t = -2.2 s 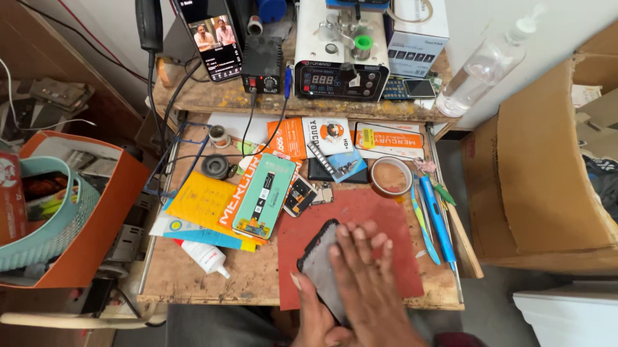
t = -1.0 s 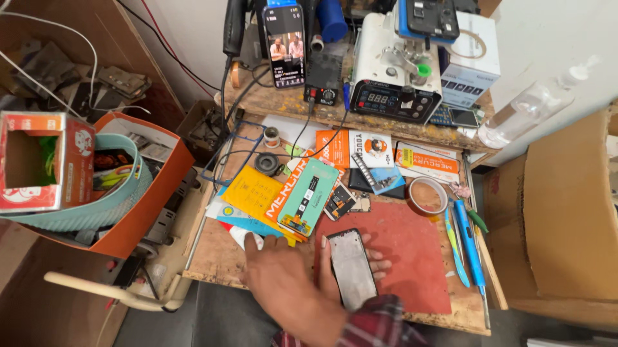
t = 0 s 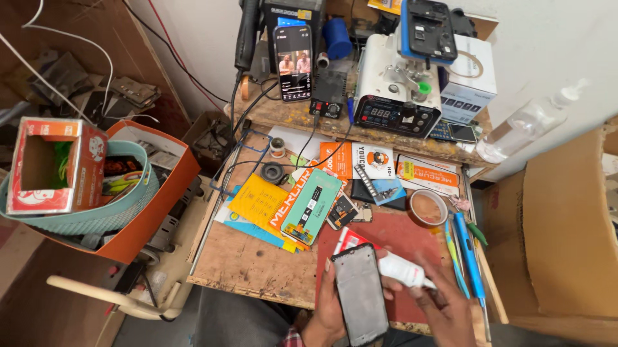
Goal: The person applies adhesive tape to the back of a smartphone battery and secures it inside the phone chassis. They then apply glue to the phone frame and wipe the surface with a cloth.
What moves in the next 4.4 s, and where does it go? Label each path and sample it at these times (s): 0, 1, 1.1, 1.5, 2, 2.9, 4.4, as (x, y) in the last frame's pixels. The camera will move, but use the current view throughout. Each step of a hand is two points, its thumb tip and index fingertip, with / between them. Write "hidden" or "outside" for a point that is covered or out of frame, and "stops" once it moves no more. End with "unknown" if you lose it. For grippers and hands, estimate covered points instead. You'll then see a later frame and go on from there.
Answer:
black phone frame with grey plate: (360, 293) (351, 287) (352, 288) (349, 285) (347, 282) (351, 289) (312, 281)
red and white glue tube: (384, 262) (369, 254) (369, 253) (369, 249) (370, 248) (375, 254) (338, 246)
small white glue cap: (430, 284) (416, 278) (417, 276) (433, 273) (427, 266) hidden hidden
left hand: (323, 260)/(385, 252) (319, 255)/(372, 246) (320, 255)/(372, 247) (314, 254)/(366, 243) (308, 251)/(363, 242) (309, 256)/(368, 246) (265, 255)/(330, 240)
right hand: (418, 290)/(418, 261) (415, 285)/(412, 270) (412, 284)/(412, 269) (429, 277)/(430, 264) (424, 270)/(425, 257) (394, 282)/(405, 254) (310, 169)/(301, 161)

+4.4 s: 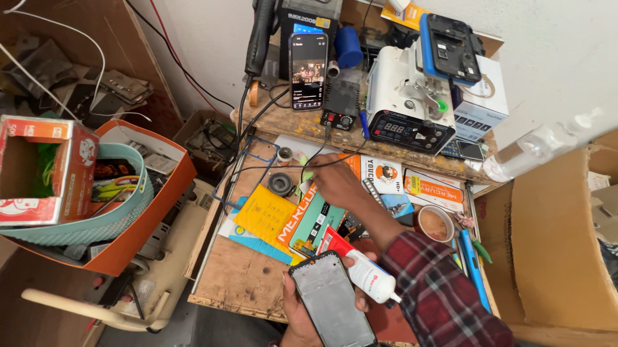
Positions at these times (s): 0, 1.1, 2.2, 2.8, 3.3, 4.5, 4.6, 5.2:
black phone frame with grey plate: (331, 303) (352, 307) (369, 308) (384, 321) (365, 308) (374, 316) (376, 317) (382, 322)
red and white glue tube: (359, 267) (374, 266) (380, 268) (393, 278) (379, 265) (385, 274) (388, 276) (382, 268)
light green cloth: (306, 172) (436, 277) (413, 302) (424, 306) (437, 289) (422, 314) (422, 319) (412, 325)
left hand: (280, 273)/(350, 259) (303, 280)/(365, 260) (336, 299)/(384, 267) (365, 323)/(400, 278) (323, 287)/(376, 258) (338, 278)/(392, 273) (340, 280)/(394, 275) (358, 296)/(402, 284)
right hand: (318, 178)/(308, 169) (461, 264)/(463, 259) (424, 298)/(423, 285) (431, 299)/(436, 295) (448, 284)/(449, 277) (431, 304)/(433, 296) (431, 304)/(435, 297) (420, 310)/(420, 311)

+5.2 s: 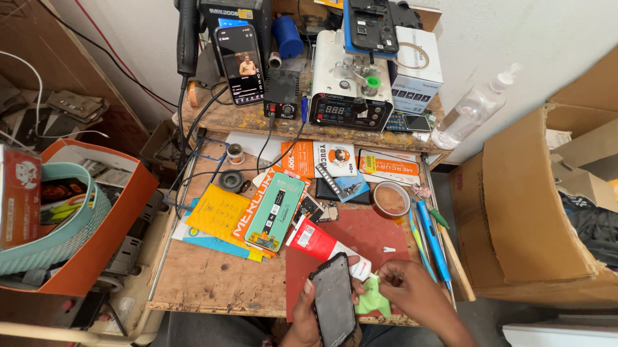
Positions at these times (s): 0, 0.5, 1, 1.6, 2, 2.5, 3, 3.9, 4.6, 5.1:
black phone frame with grey plate: (333, 301) (332, 300) (329, 299) (312, 294) (319, 297) stops
light green cloth: (373, 300) (375, 290) (375, 287) (419, 269) (431, 245) (369, 265) (377, 267) (403, 280) (372, 261) (375, 274)
left hand: (303, 279)/(354, 262) (298, 284)/(355, 260) (289, 270)/(351, 256) (264, 264)/(328, 244) (272, 260)/(335, 249) (278, 260)/(336, 248) (286, 262)/(344, 251) (278, 261)/(324, 243) (281, 265)/(335, 248) (280, 267)/(338, 247)
right hand: (381, 285)/(383, 286) (383, 278)/(387, 277) (390, 286)/(396, 285) (439, 255)/(441, 250) (453, 235)/(455, 233) (380, 273)/(380, 261) (387, 275)/(389, 268) (418, 258)/(417, 254) (386, 265)/(384, 249) (384, 266)/(382, 254)

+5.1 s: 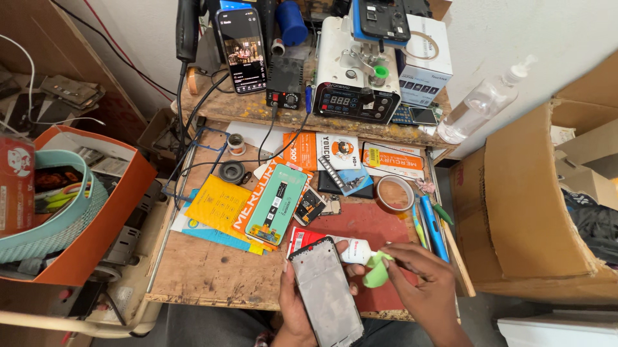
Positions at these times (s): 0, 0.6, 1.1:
left hand: (282, 261)/(340, 242) (285, 261)/(342, 243) (299, 273)/(355, 253)
right hand: (387, 262)/(385, 249) (390, 259)/(386, 248) (388, 271)/(390, 270)

